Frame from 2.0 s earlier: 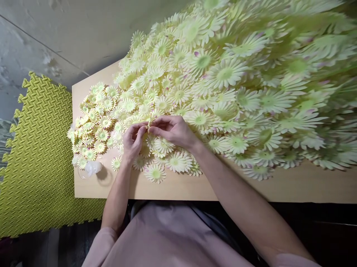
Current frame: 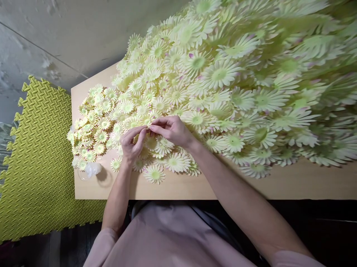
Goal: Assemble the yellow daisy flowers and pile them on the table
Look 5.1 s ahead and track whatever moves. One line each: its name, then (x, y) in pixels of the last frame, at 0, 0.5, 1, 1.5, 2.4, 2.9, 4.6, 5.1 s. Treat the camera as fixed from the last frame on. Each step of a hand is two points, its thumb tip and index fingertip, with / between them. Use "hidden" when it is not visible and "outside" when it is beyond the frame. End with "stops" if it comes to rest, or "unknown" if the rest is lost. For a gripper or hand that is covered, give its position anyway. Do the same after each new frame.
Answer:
small yellow daisy flower: (148, 125) (147, 125) (155, 123) hidden hidden hidden hidden hidden
left hand: (145, 133)/(149, 128) (135, 129)/(137, 127) (130, 127)/(128, 126) (134, 130)/(128, 124) (79, 178)/(67, 175) (92, 172)/(82, 168) (133, 156)/(121, 143) (134, 156)/(120, 143)
right hand: (148, 129)/(148, 131) (153, 124)/(157, 126) (168, 110)/(171, 121) (156, 117)/(158, 122) (94, 153)/(95, 157) (102, 138)/(103, 136) (77, 165)/(77, 167) (79, 168)/(79, 170)

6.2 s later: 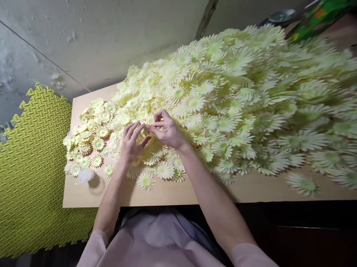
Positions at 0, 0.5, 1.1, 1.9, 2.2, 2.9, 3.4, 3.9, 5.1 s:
stack of yellow daisy petal layers: (145, 125) (142, 131) (142, 133) (141, 133) (140, 130) (143, 131) (141, 131) (139, 133) (138, 133)
left hand: (148, 137)/(145, 124) (143, 135)/(142, 137) (139, 133)/(140, 139) (141, 137)/(139, 139) (138, 134)/(138, 135) (140, 136)/(140, 136) (138, 136)/(138, 134) stops
right hand: (146, 127)/(148, 133) (145, 133)/(146, 136) (148, 129)/(150, 141) (145, 131)/(144, 135) (146, 131)/(142, 130) (147, 133)/(144, 132) (148, 132)/(143, 129) (147, 135)/(142, 132) (143, 138)/(142, 135)

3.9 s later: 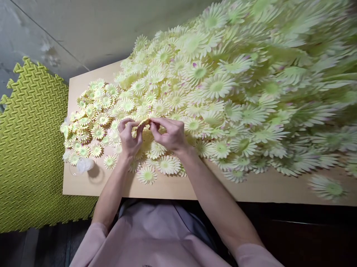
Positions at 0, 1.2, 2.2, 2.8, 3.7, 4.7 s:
stack of yellow daisy petal layers: (143, 122) (142, 122) (144, 131) (145, 131) (145, 127) (146, 122)
left hand: (141, 125)/(140, 125) (141, 125)/(141, 123) (146, 130)/(145, 126) (146, 130)/(145, 126) (142, 124)/(141, 126) (145, 130)/(148, 128)
right hand: (153, 124)/(147, 121) (148, 128)/(147, 124) (153, 137)/(151, 133) (151, 136)/(150, 133) (151, 126)/(150, 126) (144, 132)/(148, 131)

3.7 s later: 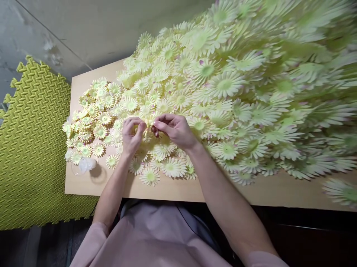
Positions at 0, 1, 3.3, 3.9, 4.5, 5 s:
left hand: (144, 123)/(143, 125) (148, 129)/(151, 127) (144, 124)/(135, 113) (142, 123)/(141, 120) stops
right hand: (154, 125)/(153, 126) (146, 132)/(151, 130) (150, 128)/(148, 126) (151, 128)/(149, 126) stops

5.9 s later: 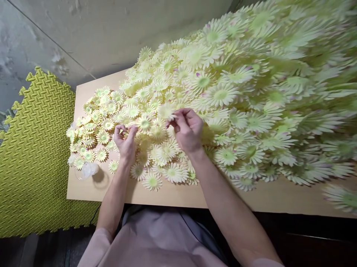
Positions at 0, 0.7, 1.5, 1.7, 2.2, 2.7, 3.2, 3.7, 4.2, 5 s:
stack of yellow daisy petal layers: (131, 128) (146, 129) (134, 126) (146, 130) (146, 132) (141, 123) (147, 130) stops
yellow daisy petal layer: hidden hidden hidden hidden (155, 122) (169, 112) hidden hidden hidden hidden
left hand: (136, 127)/(125, 132) (147, 130)/(136, 133) (137, 125)/(133, 124) (149, 130)/(149, 131) (151, 132)/(151, 136) (139, 129)/(138, 132) (147, 132)/(147, 131) (147, 133)/(147, 132) (146, 130)/(146, 133) (146, 129)/(146, 133)
right hand: (176, 114)/(175, 116) (149, 133)/(151, 129) (167, 119)/(166, 121) (157, 128)/(156, 129) (165, 120)/(163, 121) (180, 111)/(186, 110) (150, 135)/(148, 131) (152, 135)/(148, 132) (156, 129)/(153, 131) (157, 129)/(155, 130)

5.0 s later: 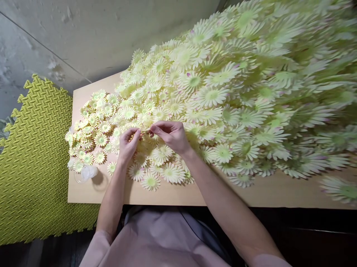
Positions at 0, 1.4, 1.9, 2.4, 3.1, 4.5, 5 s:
yellow daisy petal layer: hidden (150, 124) (156, 119) hidden hidden hidden hidden
left hand: (141, 131)/(142, 134) (145, 132)/(144, 136) (143, 133)/(137, 130) (146, 135)/(145, 136) (147, 137)/(144, 136) (148, 136)/(147, 136) (148, 137)/(148, 138)
right hand: (151, 130)/(150, 131) (157, 122)/(157, 124) (163, 117)/(164, 118) (148, 135)/(149, 133) (150, 138)/(152, 133) (153, 131)/(153, 130) (162, 117)/(163, 118)

